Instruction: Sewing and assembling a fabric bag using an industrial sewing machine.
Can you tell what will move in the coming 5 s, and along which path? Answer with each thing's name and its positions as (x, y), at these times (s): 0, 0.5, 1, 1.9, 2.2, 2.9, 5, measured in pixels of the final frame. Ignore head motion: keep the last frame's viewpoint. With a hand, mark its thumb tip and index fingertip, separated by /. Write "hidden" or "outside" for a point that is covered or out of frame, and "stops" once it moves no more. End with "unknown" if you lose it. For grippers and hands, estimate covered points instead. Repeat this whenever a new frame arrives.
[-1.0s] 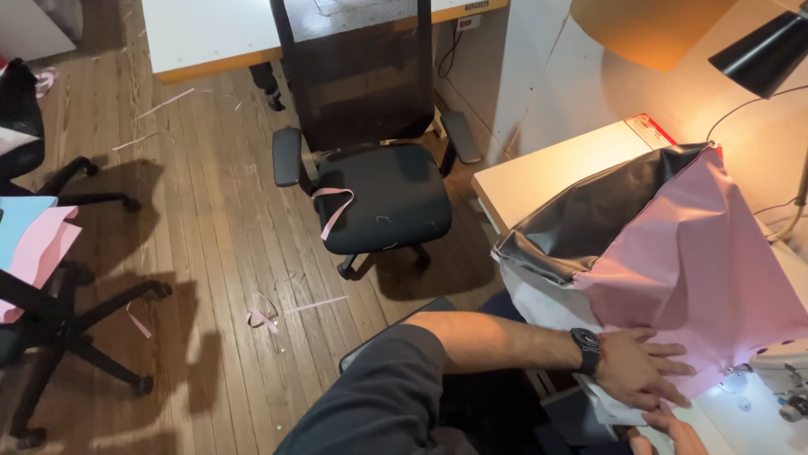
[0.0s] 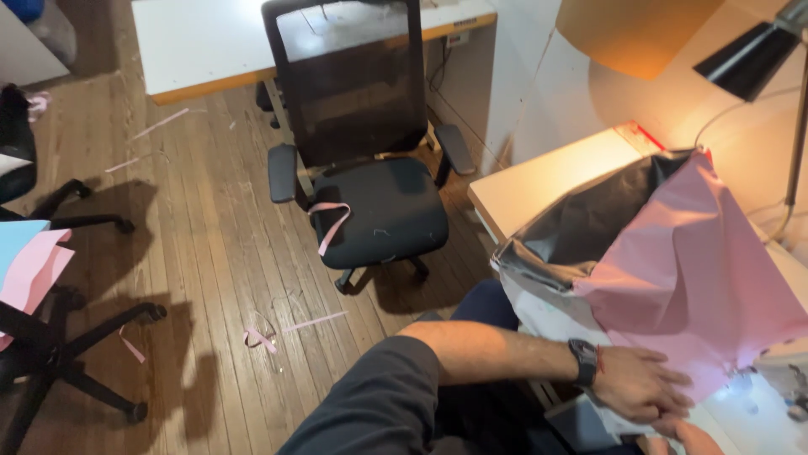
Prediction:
pink, white and dark gray fabric bag: (656, 276) (641, 277) (651, 275) (668, 262) (668, 250) (672, 250) (711, 248)
left hand: (654, 414)/(685, 416) (643, 410)/(665, 408) (659, 408)/(659, 412) (715, 405)/(799, 360) (721, 393)/(799, 346) (722, 395)/outside unknown

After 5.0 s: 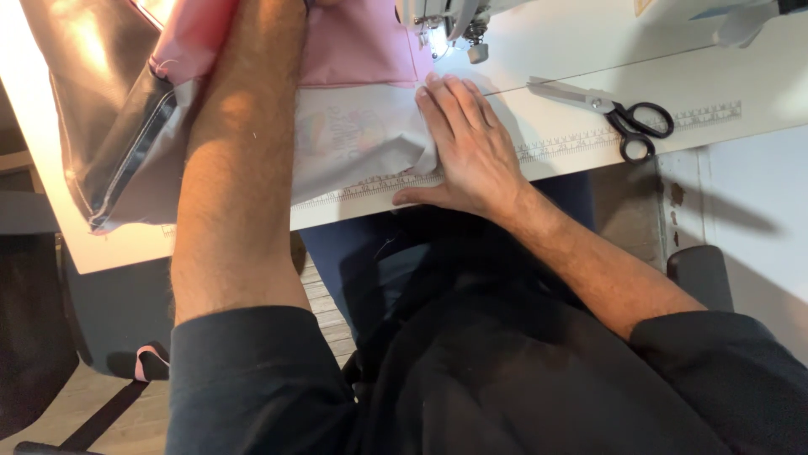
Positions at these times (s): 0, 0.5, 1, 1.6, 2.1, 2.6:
pink, white and dark gray fabric bag: (192, 66) (192, 54) (203, 96) (287, 60) (408, 49) (340, 77)
right hand: (398, 203)/(424, 94) (395, 186)/(427, 79) (417, 186)/(438, 99) (437, 130)/(439, 116) (439, 110)/(424, 97) (452, 142)/(427, 148)

